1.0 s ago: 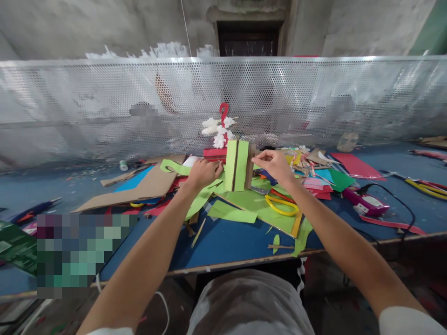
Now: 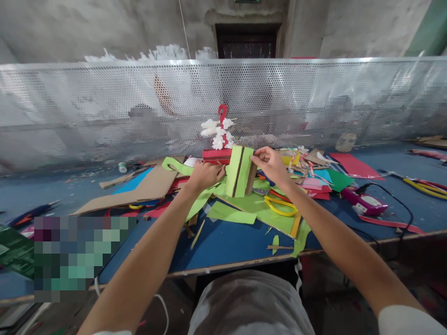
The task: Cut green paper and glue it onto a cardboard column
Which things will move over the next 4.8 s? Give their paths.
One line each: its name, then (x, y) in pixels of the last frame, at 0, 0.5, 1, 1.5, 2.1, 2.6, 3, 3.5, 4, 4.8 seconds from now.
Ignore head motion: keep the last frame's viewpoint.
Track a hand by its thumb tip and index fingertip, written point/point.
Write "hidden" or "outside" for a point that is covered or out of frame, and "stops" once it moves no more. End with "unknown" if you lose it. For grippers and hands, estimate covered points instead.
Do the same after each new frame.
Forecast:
cardboard column with green paper panels and hooked handle: (240, 171) (236, 166) (238, 170) (234, 163) (237, 169) (227, 156) (234, 164) (234, 165) (230, 163) (238, 173)
left hand: (223, 166)/(217, 173) (219, 164)/(213, 172) (221, 165)/(214, 173) (217, 163)/(212, 171) (220, 165)/(214, 174) (211, 159)/(208, 169) (217, 163)/(212, 171) (218, 163)/(212, 172) (214, 162)/(209, 171) (222, 167)/(216, 173)
right hand: (250, 157)/(254, 157) (247, 171)/(249, 175) (247, 163)/(247, 163) (245, 170)/(249, 174) (247, 165)/(249, 170) (256, 202)/(259, 204) (242, 174)/(243, 170) (247, 188)/(250, 191) (252, 165)/(260, 169) (246, 164)/(249, 166)

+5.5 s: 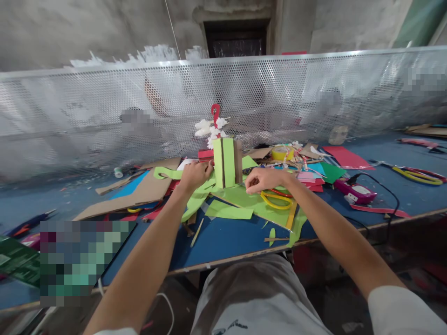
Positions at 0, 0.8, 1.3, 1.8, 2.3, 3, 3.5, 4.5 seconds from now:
right hand: (248, 193)/(254, 195) (254, 153)/(252, 152) (249, 161)/(252, 159) (255, 161)/(250, 155) (257, 167)/(253, 155) (251, 153)/(252, 157) (259, 140)/(253, 159) (233, 177)/(222, 158)

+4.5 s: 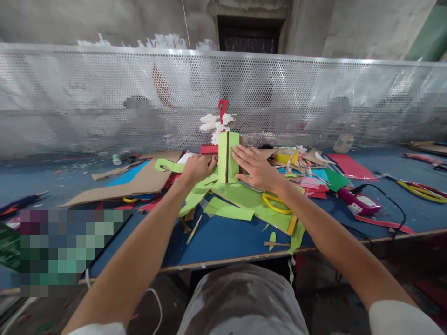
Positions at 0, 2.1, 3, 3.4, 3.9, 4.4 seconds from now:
cardboard column with green paper panels and hooked handle: (231, 158) (237, 161) (234, 159) (224, 150) (214, 145) (217, 140)
blue hot glue gun: hidden hidden hidden (262, 170) (266, 162) (272, 133)
left hand: (215, 157)/(209, 166) (220, 159)/(216, 162) (218, 160)/(214, 161) (208, 155)/(202, 153) (198, 151)/(193, 153) (202, 149)/(199, 150)

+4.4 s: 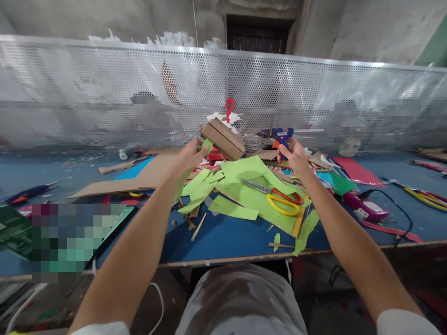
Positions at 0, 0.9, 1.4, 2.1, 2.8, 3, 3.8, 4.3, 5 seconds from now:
cardboard column with green paper panels and hooked handle: (223, 140) (246, 152) (246, 153) (246, 154) (247, 155) (247, 154) (243, 153) (238, 151) (234, 150)
blue hot glue gun: (279, 135) (264, 151) (264, 152) (262, 152) (263, 151) (257, 154) (257, 155) (255, 158) (255, 158)
left hand: (209, 148)/(205, 149) (231, 156)/(225, 156) (232, 156)/(226, 156) (232, 157)/(226, 157) (232, 157)/(227, 157) (232, 158)/(227, 157) (228, 156)/(223, 157) (223, 154)/(219, 156) (219, 152)/(216, 153)
right hand: (277, 143)/(282, 145) (258, 156)/(263, 155) (256, 156)/(263, 158) (254, 156)/(262, 159) (255, 156)/(261, 155) (250, 159)/(256, 157) (250, 160)/(257, 160) (250, 163)/(254, 162) (249, 163)/(255, 163)

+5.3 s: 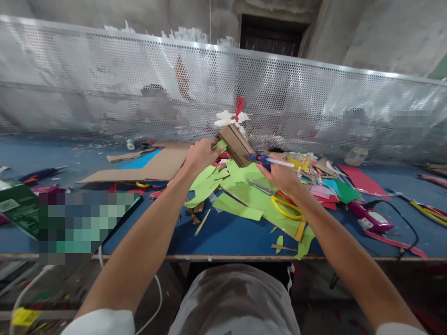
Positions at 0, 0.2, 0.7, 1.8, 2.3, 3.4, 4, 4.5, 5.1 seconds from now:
cardboard column with green paper panels and hooked handle: (236, 146) (232, 146) (243, 151) (229, 146) (232, 147) (229, 146) (231, 145) (239, 149) (252, 154)
blue hot glue gun: (263, 160) (263, 161) (263, 158) (265, 158) (262, 161) (267, 158) (266, 159) (268, 157) (275, 153)
left hand: (221, 148)/(218, 148) (218, 148)/(214, 150) (228, 152)/(223, 158) (215, 148)/(210, 151) (217, 148)/(213, 151) (214, 147)/(210, 149) (216, 148)/(211, 149) (225, 151)/(222, 152) (237, 156)/(231, 156)
right hand: (257, 164)/(262, 166) (257, 166)/(263, 167) (256, 163)/(260, 165) (258, 163)/(262, 166) (256, 166)/(261, 166) (261, 161)/(265, 163) (260, 162)/(265, 164) (262, 159)/(266, 163) (268, 155)/(270, 155)

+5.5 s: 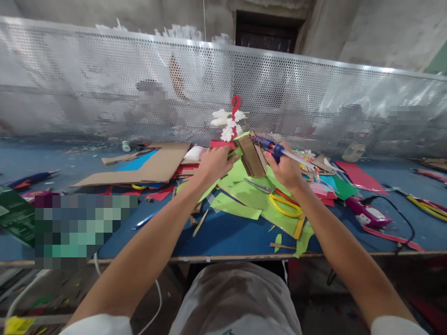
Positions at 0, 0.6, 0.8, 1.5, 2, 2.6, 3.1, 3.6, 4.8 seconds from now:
cardboard column with green paper panels and hooked handle: (251, 154) (240, 147) (235, 145) (244, 148) (252, 154) (248, 152) (247, 152) (245, 151) (243, 150)
blue hot glue gun: (274, 149) (269, 152) (266, 154) (268, 156) (269, 152) (263, 157) (267, 153) (266, 153) (262, 157)
left hand: (237, 156)/(231, 156) (225, 150)/(222, 153) (221, 147)/(218, 150) (229, 152)/(224, 153) (236, 155)/(230, 155) (232, 154)/(228, 154) (232, 155)/(228, 154) (230, 154)/(226, 155) (229, 153)/(224, 155)
right hand: (266, 152)/(270, 154) (262, 155)/(266, 158) (259, 157)/(265, 159) (259, 158)/(264, 159) (260, 155)/(266, 158) (256, 159)/(262, 161) (259, 157)/(264, 156) (258, 157)/(264, 160) (256, 159)/(262, 162)

